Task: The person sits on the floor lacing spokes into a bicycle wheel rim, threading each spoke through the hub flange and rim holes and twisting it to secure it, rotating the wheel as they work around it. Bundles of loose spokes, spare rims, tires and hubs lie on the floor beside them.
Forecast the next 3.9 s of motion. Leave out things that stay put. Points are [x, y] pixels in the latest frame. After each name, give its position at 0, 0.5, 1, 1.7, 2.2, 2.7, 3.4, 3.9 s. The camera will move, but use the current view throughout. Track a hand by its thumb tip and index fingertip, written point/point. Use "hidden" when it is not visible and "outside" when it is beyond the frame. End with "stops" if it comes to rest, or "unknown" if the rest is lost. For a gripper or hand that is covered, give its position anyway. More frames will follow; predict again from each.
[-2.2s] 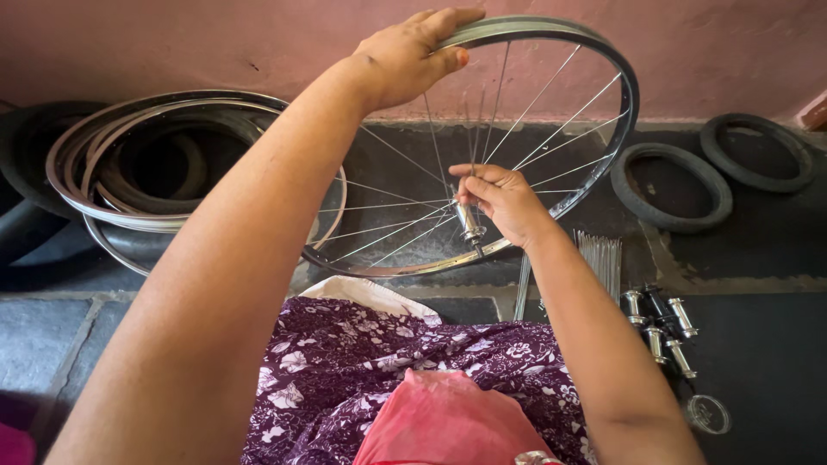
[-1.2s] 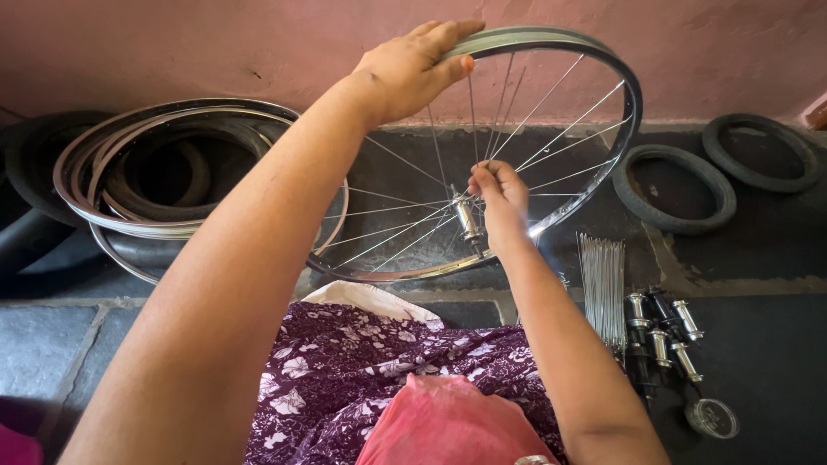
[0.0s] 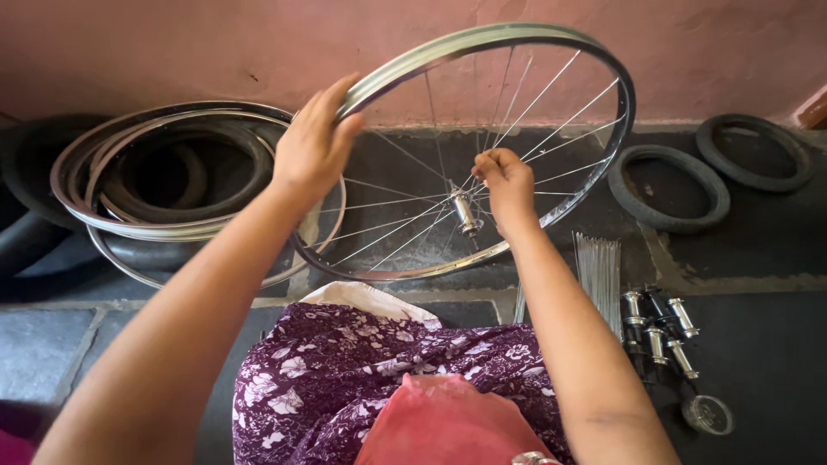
partly laced silver bicycle wheel: [463, 165] [454, 168] [453, 168] [456, 170] [444, 180] [444, 181] [431, 180] [430, 181]
left hand: [362, 119]/[351, 75] [348, 103]/[336, 78] [367, 92]/[353, 66] [370, 101]/[357, 75] [389, 112]/[366, 89] [441, 96]/[430, 95] [425, 92]/[423, 89] [417, 104]/[423, 86]
right hand: [481, 158]/[478, 160] [475, 168]/[472, 170] [468, 169]/[466, 172] [469, 168]/[467, 174] [462, 178]/[460, 183] [462, 184]/[460, 190] [454, 183]/[452, 184] [453, 184]/[450, 186]

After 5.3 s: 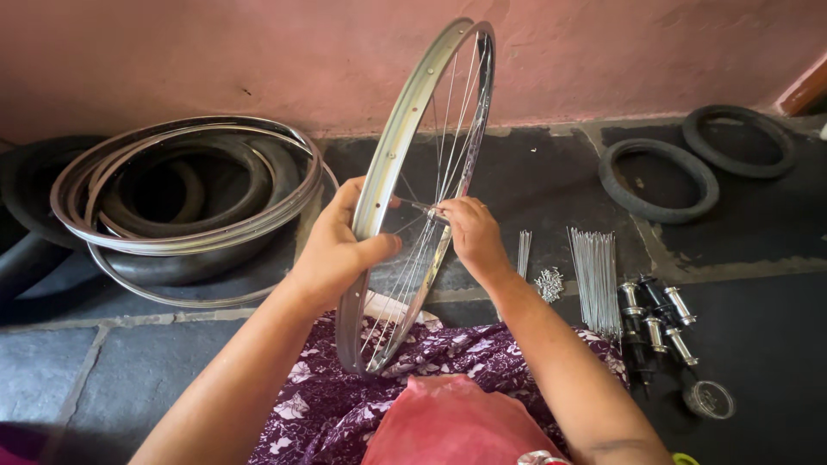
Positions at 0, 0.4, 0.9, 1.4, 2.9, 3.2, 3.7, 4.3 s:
partly laced silver bicycle wheel: [416, 200] [417, 204] [373, 205] [349, 196] [390, 196] [432, 200] [458, 204] [454, 207]
left hand: [398, 245]/[394, 198] [385, 243]/[397, 228] [314, 336]/[334, 305] [288, 311]/[305, 284] [387, 259]/[397, 226] [483, 254]/[477, 229] [498, 270]/[505, 261] [502, 271]/[506, 270]
right hand: [449, 215]/[442, 208] [431, 223]/[426, 211] [548, 275]/[546, 268] [536, 297]/[538, 302] [545, 344]/[543, 338] [462, 376]/[463, 370] [489, 381]/[488, 373] [483, 391]/[481, 383]

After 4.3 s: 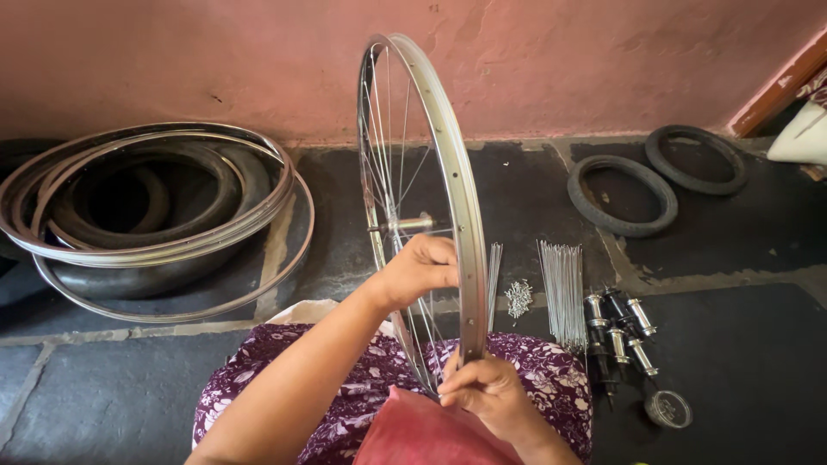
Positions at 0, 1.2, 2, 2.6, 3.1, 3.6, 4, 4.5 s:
partly laced silver bicycle wheel: [420, 220] [408, 222] [402, 222] stops
left hand: [466, 283]/[470, 281] [458, 273]/[463, 274] [451, 275]/[458, 274] [448, 285]/[462, 280] [448, 288]/[465, 283] [449, 287]/[465, 289] [443, 291]/[459, 291] [443, 295]/[456, 295]
right hand: [447, 402]/[446, 394] [475, 282]/[468, 269] [462, 283]/[460, 274] [458, 304]/[451, 288] [461, 320]/[462, 297] [439, 372]/[478, 332] [436, 374]/[471, 334] [436, 375]/[470, 334]

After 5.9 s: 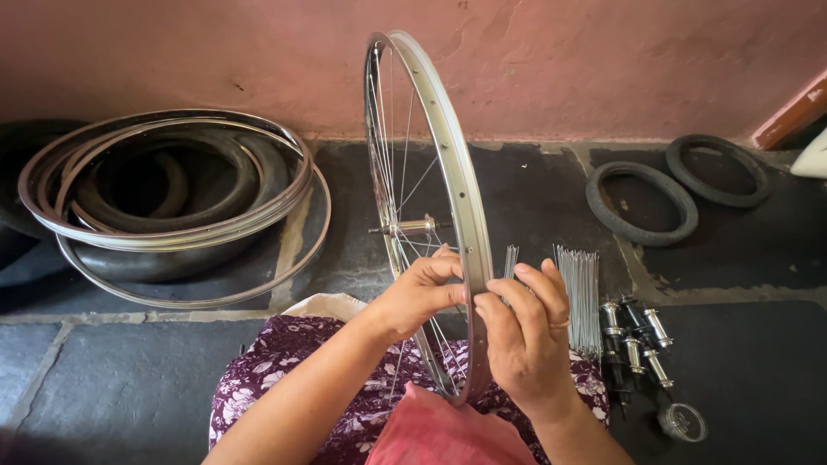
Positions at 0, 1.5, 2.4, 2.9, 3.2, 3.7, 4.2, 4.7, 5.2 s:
partly laced silver bicycle wheel: [424, 222] [370, 194] [376, 211] [358, 203] [351, 204] [346, 196] [361, 197] stops
thin steel spoke: hidden hidden hidden [518, 233] [474, 257] [445, 255] [445, 254] [444, 253] [435, 242]
left hand: [471, 294]/[479, 288] [331, 274]/[329, 227] [380, 288]/[361, 225] [322, 323]/[306, 267] [300, 304]/[256, 251] [234, 254]/[219, 178] [246, 245]/[232, 175] [247, 250]/[232, 179] [256, 261]/[240, 189]
right hand: [483, 300]/[481, 295] [501, 313]/[505, 310] [498, 311]/[501, 317] [522, 284]/[520, 283] [521, 298]/[519, 292] [500, 293]/[492, 279] [498, 296]/[491, 282] [496, 294]/[489, 281] [486, 274]/[478, 266]

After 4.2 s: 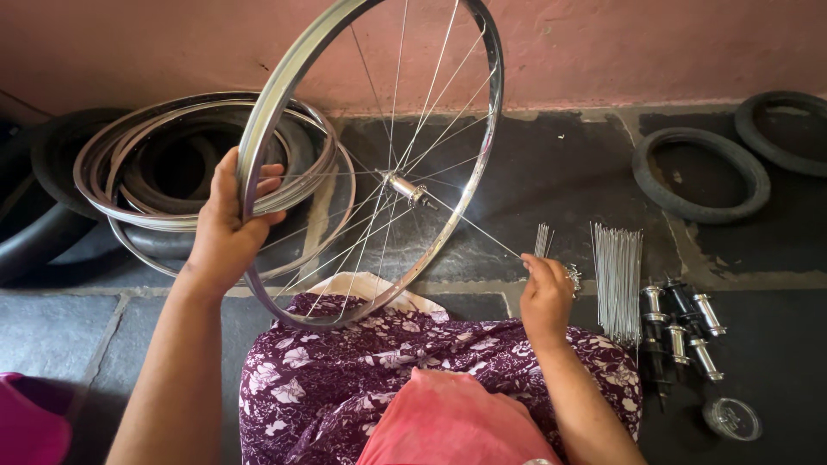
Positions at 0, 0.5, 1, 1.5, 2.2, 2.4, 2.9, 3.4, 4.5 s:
partly laced silver bicycle wheel: [379, 165] [378, 164] [382, 165] [395, 177] [398, 196] [398, 196] [387, 194] [383, 197] [397, 201]
thin steel spoke: [474, 227] [473, 226] [464, 214] [404, 177] hidden hidden hidden hidden hidden
left hand: [262, 219]/[242, 145] [264, 224]/[243, 150] [273, 235]/[251, 160] [310, 261]/[287, 202] [356, 176]/[363, 170] [365, 166]/[368, 159] [393, 188]/[388, 173] [403, 203]/[402, 186] [357, 169]/[365, 168]
right hand: [533, 273]/[525, 257] [531, 270]/[523, 256] [520, 249]/[511, 239] [461, 208]/[461, 199] [427, 213]/[440, 204] [427, 213]/[439, 202] [427, 210]/[429, 204] [422, 200]/[425, 187] [425, 218]/[442, 204]

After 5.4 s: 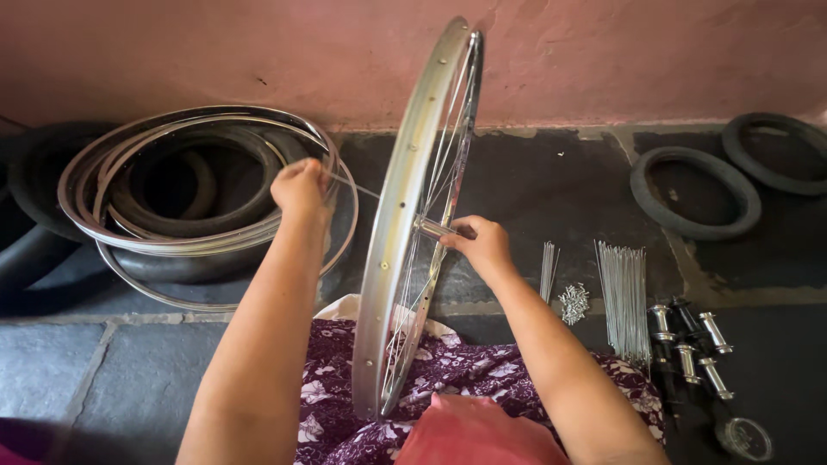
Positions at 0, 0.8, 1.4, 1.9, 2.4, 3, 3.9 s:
partly laced silver bicycle wheel: [419, 221] [406, 217] [405, 218] [403, 219] [410, 214] [393, 214] [379, 183]
thin steel spoke: [366, 191] [349, 195] [377, 178] [409, 159] hidden hidden hidden
left hand: [318, 151]/[319, 152] [300, 170]/[303, 169] [404, 105]/[352, 95] [409, 95]/[419, 78] [357, 191]/[370, 171] [354, 310]/[365, 261] [302, 224]/[335, 183]
right hand: [443, 240]/[451, 227] [440, 239]/[450, 225] [429, 237]/[442, 221] [430, 239]/[442, 222] [437, 221]/[435, 217] [443, 230]/[436, 222] [557, 296]/[557, 298]

